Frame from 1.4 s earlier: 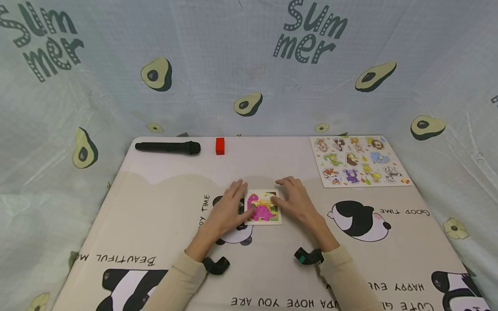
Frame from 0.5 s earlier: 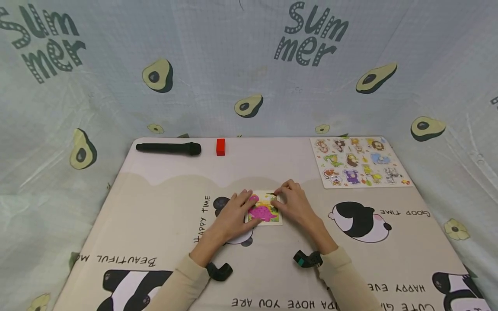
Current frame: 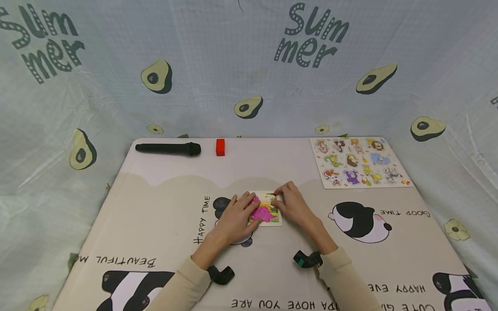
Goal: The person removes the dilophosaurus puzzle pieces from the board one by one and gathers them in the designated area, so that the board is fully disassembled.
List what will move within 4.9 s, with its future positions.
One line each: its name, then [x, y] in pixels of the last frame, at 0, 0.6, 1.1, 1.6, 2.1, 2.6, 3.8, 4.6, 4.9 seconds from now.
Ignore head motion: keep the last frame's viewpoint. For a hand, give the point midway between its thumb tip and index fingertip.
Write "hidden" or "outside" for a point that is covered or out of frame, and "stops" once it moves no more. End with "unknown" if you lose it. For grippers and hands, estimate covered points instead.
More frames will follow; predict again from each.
puzzle piece with dark green leaves: [272, 197] [271, 196] [270, 195] [270, 188] [278, 169] [283, 161] [288, 155] stops
right hand: [270, 198] [271, 198] [270, 196] [270, 187] [278, 167] [284, 158] [288, 154] [289, 154] [285, 159]

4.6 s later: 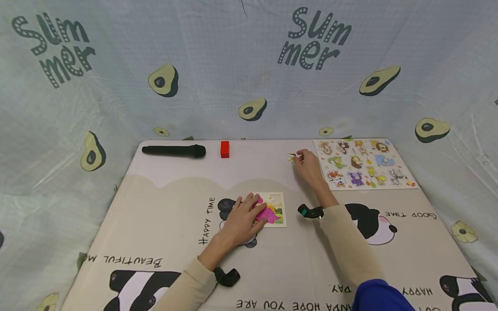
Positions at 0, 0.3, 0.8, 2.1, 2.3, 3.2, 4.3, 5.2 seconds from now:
right hand: [293, 156] [289, 161] [280, 172] [269, 195] [269, 197] [266, 199] [267, 199] [267, 194]

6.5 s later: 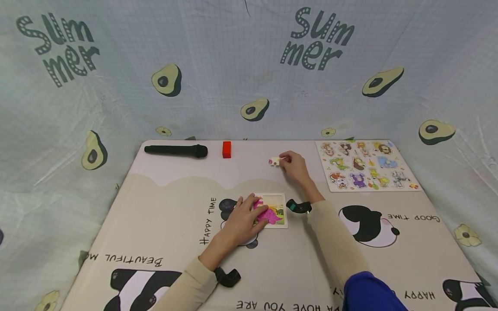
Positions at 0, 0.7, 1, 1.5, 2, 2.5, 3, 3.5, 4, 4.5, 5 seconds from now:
right hand: [277, 159] [282, 156] [280, 158] [280, 158] [281, 157] [282, 161] [276, 168] [268, 181] [262, 195] [259, 203] [258, 203]

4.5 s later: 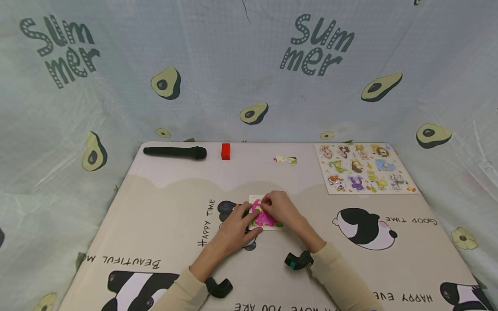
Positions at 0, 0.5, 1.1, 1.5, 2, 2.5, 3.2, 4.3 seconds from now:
puzzle piece with pink dinosaur head: [256, 203] [256, 203] [256, 203] [256, 203] [256, 203] [257, 204] [257, 202] [261, 187]
right hand: [258, 205] [257, 206] [257, 205] [257, 206] [259, 204] [257, 204] [255, 201] [260, 184]

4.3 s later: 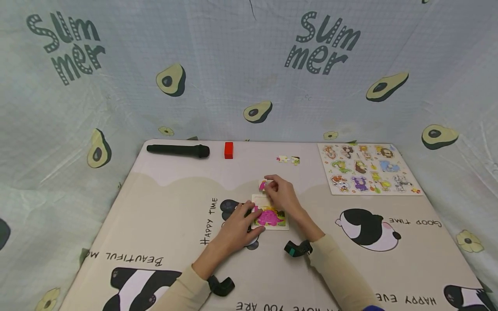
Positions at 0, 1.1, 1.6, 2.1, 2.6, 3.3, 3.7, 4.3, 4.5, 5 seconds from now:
puzzle piece with pink dinosaur head: [264, 186] [273, 164] stops
right hand: [262, 183] [272, 160] [271, 158] [267, 162] [267, 161] [269, 165] [269, 170] [273, 183] [274, 187] [278, 201]

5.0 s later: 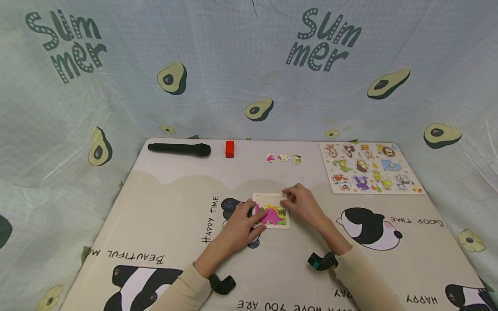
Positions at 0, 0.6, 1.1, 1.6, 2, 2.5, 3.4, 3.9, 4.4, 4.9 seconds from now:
yellow and green puzzle piece: [281, 212] [281, 212] [281, 212] [280, 209] [280, 209] [280, 209] [282, 193] [288, 178] [291, 172] [294, 169]
left hand: [263, 220] [263, 220] [263, 220] [263, 220] [266, 222] [271, 226] [266, 224] stops
right hand: [278, 198] [278, 209] [280, 208] [280, 208] [280, 207] [279, 206] [284, 189] [290, 175] [293, 169] [296, 167]

